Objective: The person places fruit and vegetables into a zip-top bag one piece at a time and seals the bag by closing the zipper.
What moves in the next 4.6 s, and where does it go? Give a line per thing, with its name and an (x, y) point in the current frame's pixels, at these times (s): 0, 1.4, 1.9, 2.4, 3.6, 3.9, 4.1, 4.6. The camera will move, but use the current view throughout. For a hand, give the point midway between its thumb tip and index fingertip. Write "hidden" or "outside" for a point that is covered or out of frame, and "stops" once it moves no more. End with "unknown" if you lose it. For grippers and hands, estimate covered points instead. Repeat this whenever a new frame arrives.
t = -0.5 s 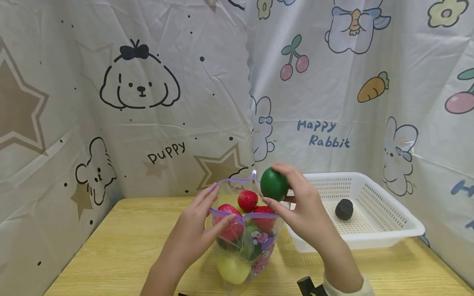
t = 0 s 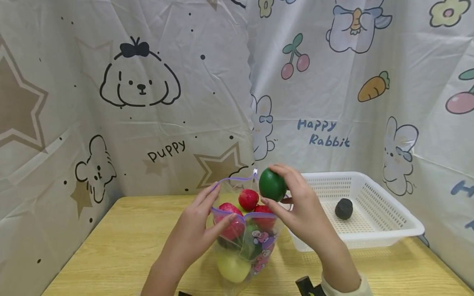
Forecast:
clear zip-top bag with purple zipper: (244, 234) (243, 233) (246, 229) (235, 225) (234, 220) stops
dark green lime: (273, 185) (249, 212) (250, 206) (236, 203) (239, 213) (240, 215) (241, 221) (244, 218)
left hand: (224, 198) (212, 212) (205, 196) unknown
right hand: (259, 182) (277, 210) (268, 187) (264, 189) (247, 190) (253, 181) (247, 187) (250, 186)

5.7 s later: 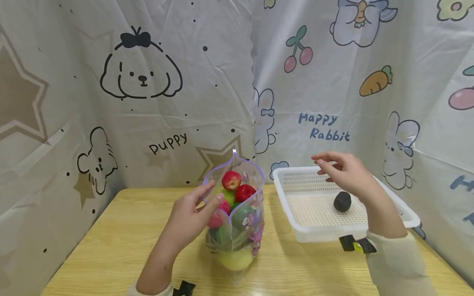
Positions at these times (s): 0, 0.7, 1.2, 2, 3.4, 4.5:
black avocado: (342, 201) (342, 201) (330, 199) (330, 206) (266, 152) (228, 196)
right hand: (305, 162) (328, 188) (319, 191) (314, 201) (256, 166) (244, 191)

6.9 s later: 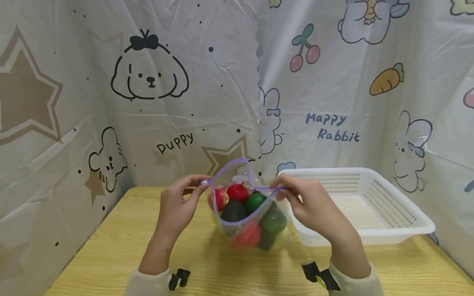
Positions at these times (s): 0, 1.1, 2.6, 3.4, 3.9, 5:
clear zip-top bag with purple zipper: (248, 212) (248, 215) (244, 228) (242, 230) (240, 228) (240, 232)
dark green lime: (256, 203) (268, 205) hidden hidden hidden hidden
black avocado: (233, 213) (241, 206) (233, 224) (235, 224) stops
left hand: (205, 181) (206, 179) (212, 201) (214, 206) (207, 199) (224, 205)
right hand: (270, 188) (264, 177) (225, 201) (217, 204) (229, 195) (229, 203)

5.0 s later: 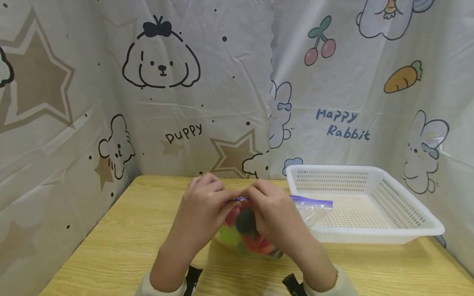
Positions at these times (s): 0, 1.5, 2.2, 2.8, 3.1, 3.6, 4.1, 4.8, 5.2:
clear zip-top bag with purple zipper: (250, 226) (243, 223) (240, 217) (243, 221) (246, 221) (242, 214) (240, 213) (240, 210) (237, 211)
dark green lime: hidden (262, 202) (255, 198) (258, 203) (263, 204) (259, 194) (257, 194) (261, 192) (258, 190)
black avocado: (247, 221) (240, 206) (232, 199) (234, 203) (241, 202) (237, 187) (235, 181) (227, 182) (224, 182)
left hand: (235, 198) (211, 181) (200, 177) (202, 179) (205, 177) (206, 175) (218, 192) (236, 205) (237, 213)
right hand: (240, 197) (269, 179) (290, 173) (296, 180) (294, 178) (270, 182) (257, 200) (252, 209) (250, 219)

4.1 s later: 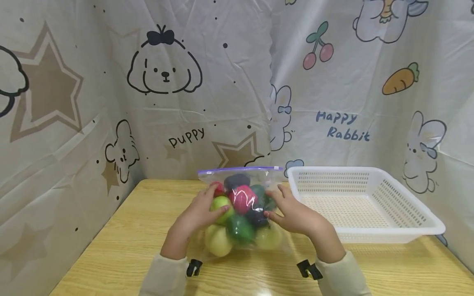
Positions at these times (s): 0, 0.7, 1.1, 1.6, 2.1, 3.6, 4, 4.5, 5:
clear zip-top bag with purple zipper: (242, 214) (242, 211) (239, 212) (235, 212) (248, 211) stops
dark green lime: (258, 195) (263, 193) (260, 191) (252, 188) (269, 195) (271, 192) (268, 190) stops
black avocado: (237, 183) (229, 184) (226, 184) (217, 188) (240, 183) (247, 179) (244, 180) stops
left hand: (221, 194) (238, 206) (239, 214) (232, 212) (236, 213) (228, 212) (235, 214) (239, 219) (234, 209)
right hand: (259, 201) (254, 209) (252, 219) (251, 214) (260, 221) (246, 218) (249, 216) (261, 216) (260, 209)

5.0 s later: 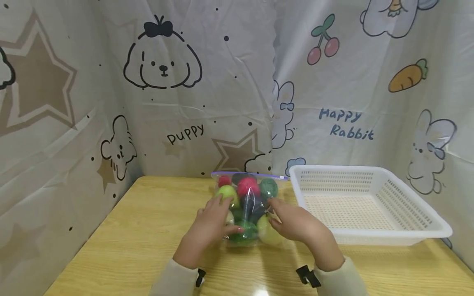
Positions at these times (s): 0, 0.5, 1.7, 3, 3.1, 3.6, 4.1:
left hand: (234, 209) (229, 212) (228, 212) (231, 210) (235, 210) (247, 211) (250, 217)

